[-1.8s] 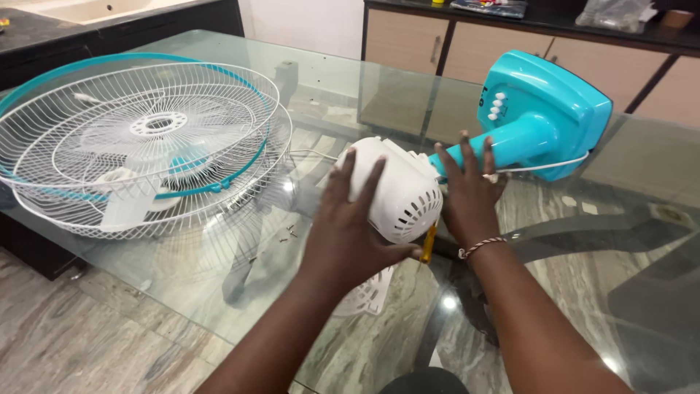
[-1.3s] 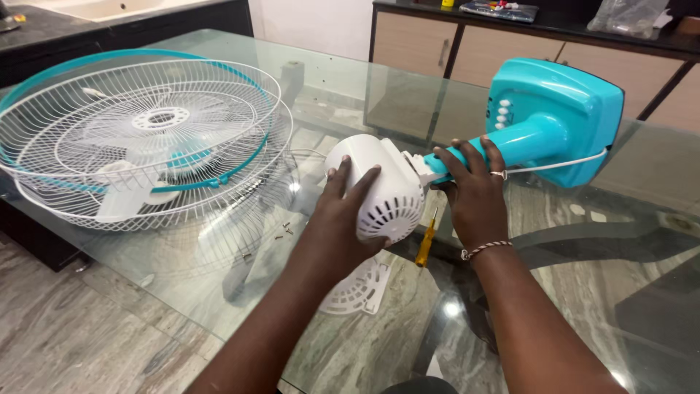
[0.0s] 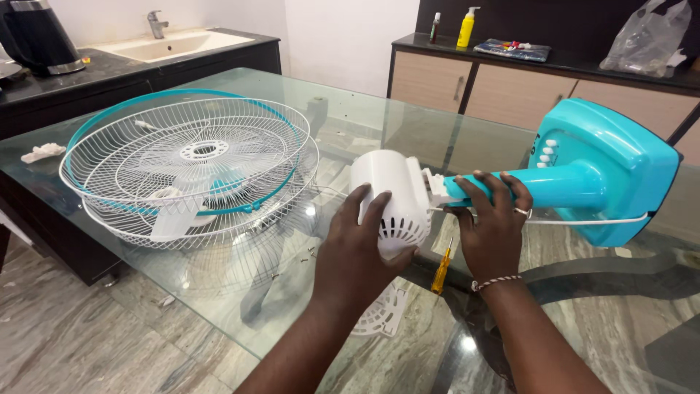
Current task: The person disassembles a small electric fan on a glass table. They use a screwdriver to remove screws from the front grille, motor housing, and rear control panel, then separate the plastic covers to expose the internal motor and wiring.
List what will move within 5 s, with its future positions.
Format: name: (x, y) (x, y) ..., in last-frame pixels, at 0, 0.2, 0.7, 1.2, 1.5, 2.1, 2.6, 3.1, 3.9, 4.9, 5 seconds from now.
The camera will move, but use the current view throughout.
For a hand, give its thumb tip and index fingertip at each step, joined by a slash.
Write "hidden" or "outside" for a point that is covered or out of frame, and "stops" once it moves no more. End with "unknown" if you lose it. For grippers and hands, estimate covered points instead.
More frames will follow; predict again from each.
turquoise fan stand with motor: (552, 186) (552, 191) (557, 193) (557, 193) (557, 193) (555, 197) (556, 190) (554, 190) (547, 215) (549, 255) (547, 258)
white vented motor housing cover: (392, 199) (392, 201) (398, 205) (385, 209) (360, 214) (301, 194) (344, 147) (351, 150) (335, 158) stops
left hand: (410, 253)/(385, 193) (406, 258)/(382, 198) (427, 257)/(385, 185) (386, 260)/(361, 191) (339, 258)/(331, 191) (292, 240)/(270, 177) (356, 182)/(332, 135) (363, 183)/(349, 134) (296, 227)/(293, 214) (301, 231)/(296, 222) (302, 232)/(296, 224)
right hand: (456, 209)/(460, 179) (458, 206)/(464, 178) (461, 206)/(466, 178) (457, 207)/(464, 181) (457, 206)/(466, 180) (459, 204)/(471, 179) (460, 205)/(469, 178) (456, 210)/(466, 183) (446, 220)/(453, 194) (429, 243)/(439, 217) (428, 244)/(438, 219)

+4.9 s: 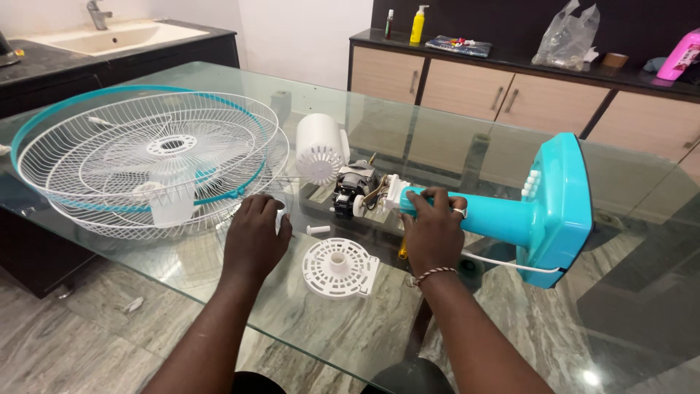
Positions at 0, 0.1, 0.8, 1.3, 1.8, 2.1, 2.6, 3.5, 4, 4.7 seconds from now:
turquoise fan stand with motor: (498, 217) (496, 219) (489, 219) (489, 219) (489, 219) (489, 219) (494, 218) (461, 209) (427, 204) (423, 203)
left hand: (285, 217)/(280, 209) (286, 219)/(280, 211) (285, 222)/(278, 214) (285, 221)/(278, 213) (274, 216)/(272, 209) (253, 212)/(251, 208) (393, 230)/(383, 201) (367, 201)/(375, 175) (347, 191)/(356, 164) (418, 181)/(415, 162)
right hand: (401, 220)/(408, 196) (400, 221)/(407, 198) (398, 225)/(396, 215) (397, 228)/(395, 219) (396, 223)/(392, 213) (430, 227)/(429, 213) (549, 235)/(588, 197) (489, 221)/(532, 194) (432, 215)/(461, 187) (417, 226)/(476, 186)

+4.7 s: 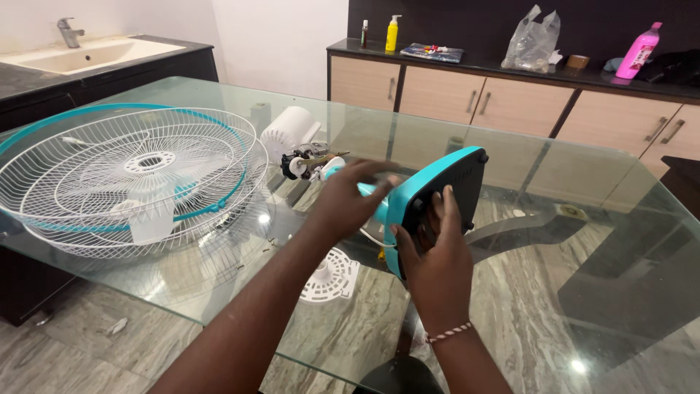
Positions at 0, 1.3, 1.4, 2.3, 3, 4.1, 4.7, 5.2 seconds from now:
turquoise fan stand with motor: (399, 205) (392, 203) (394, 201) (401, 190) (445, 180) (450, 170) (445, 172) (452, 179)
yellow screwdriver: (382, 255) hidden hidden (385, 272) (385, 243) (398, 234) hidden hidden
small black rubber foot: (417, 205) (415, 204) (414, 202) (437, 191) hidden hidden hidden hidden
left hand: (395, 183)/(392, 165) (412, 230)/(413, 177) (410, 228)/(412, 177) (437, 219)/(431, 168) (501, 223)/(505, 167) (387, 216)/(390, 200) (541, 186)/(505, 144) (530, 174)/(514, 141)
right hand: (395, 227)/(450, 185) (373, 275)/(375, 263) (372, 273)/(374, 260) (383, 278)/(393, 260) (383, 255)/(392, 247) (386, 232)/(393, 221) (436, 260)/(438, 235) (450, 277)/(454, 262)

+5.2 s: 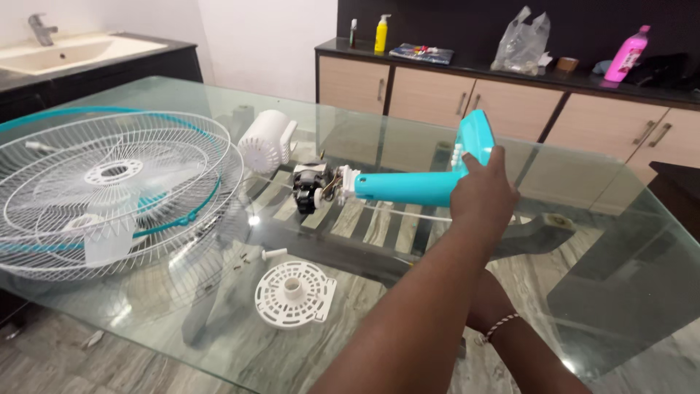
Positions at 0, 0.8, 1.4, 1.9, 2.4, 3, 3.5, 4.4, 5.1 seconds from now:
turquoise fan stand with motor: (432, 187) (397, 203) (391, 208) (392, 209) (391, 208) (388, 218) (373, 222) (376, 217) (377, 218)
yellow screwdriver: hidden (448, 262) (471, 241) (469, 246) (465, 245) (416, 244) (409, 243) (398, 242) (401, 252)
small black rubber foot: hidden hidden (430, 216) (427, 217) (424, 220) (391, 224) (375, 226) stops
left hand: (511, 184)/(494, 149) (463, 222)/(456, 181) (435, 232)/(438, 212) (427, 230)/(433, 214) (424, 233)/(432, 217) (386, 244)/(402, 229) (368, 247)/(392, 223) stops
right hand: (431, 291)/(435, 274) (463, 276)/(465, 256) (466, 247)/(473, 233) (462, 248)/(467, 236) (455, 248)/(461, 237) (417, 259)/(425, 248) (407, 273)/(399, 240) (397, 256)/(410, 252) (398, 257)/(393, 239)

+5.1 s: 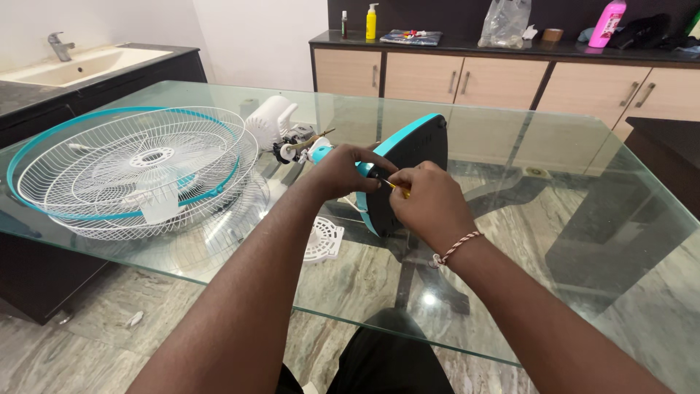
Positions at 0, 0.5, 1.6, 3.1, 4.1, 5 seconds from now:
yellow screwdriver: (398, 188) (396, 190) (391, 189) (411, 175) (399, 165) (406, 169)
left hand: (375, 191)/(393, 171) (373, 189)/(391, 170) (375, 193)/(388, 169) (372, 185)/(375, 168) (367, 189)/(374, 165) (371, 189)/(370, 165)
right hand: (395, 191)/(391, 179) (397, 199)/(391, 180) (385, 193)/(386, 184) (389, 180)/(389, 180) (374, 176)/(386, 173) (378, 179)/(389, 178)

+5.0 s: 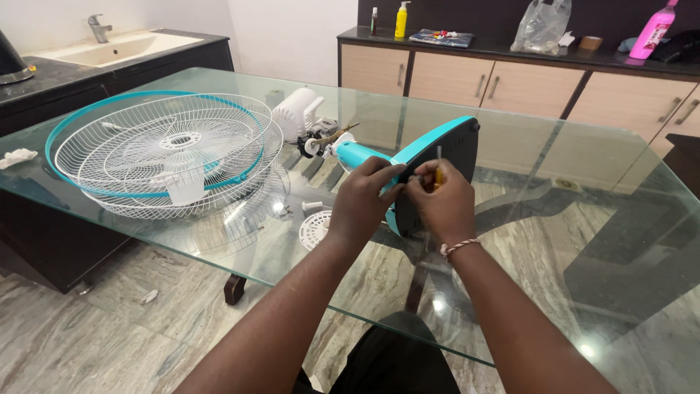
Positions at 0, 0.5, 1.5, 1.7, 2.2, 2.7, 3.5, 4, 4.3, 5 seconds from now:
turquoise fan stand with motor: (400, 171) (404, 169) (410, 171) (410, 171) (410, 171) (410, 171) (389, 164) (365, 164) (366, 163) (348, 152)
yellow screwdriver: (439, 172) (472, 193) (520, 232) (524, 234) (509, 233) (458, 201) (468, 186) (433, 186) (438, 192) (433, 179)
small black rubber foot: (407, 178) (439, 204) (506, 237) stops
left hand: (401, 189)/(403, 165) (407, 199)/(412, 172) (473, 255)/(467, 249) (470, 254)/(466, 250) (416, 231)/(402, 236) (416, 222)/(395, 206) (367, 204)/(354, 192) (323, 197)/(300, 182) (336, 200)/(308, 199) (402, 186)/(383, 179)
right hand: (409, 180)/(420, 179) (438, 205)/(446, 197) (514, 241)/(508, 236) (517, 237)/(511, 230) (505, 238)/(511, 221) (461, 214)/(458, 205) (466, 192)/(473, 180) (425, 196)/(434, 176) (432, 192)/(437, 176) (429, 179)/(422, 166)

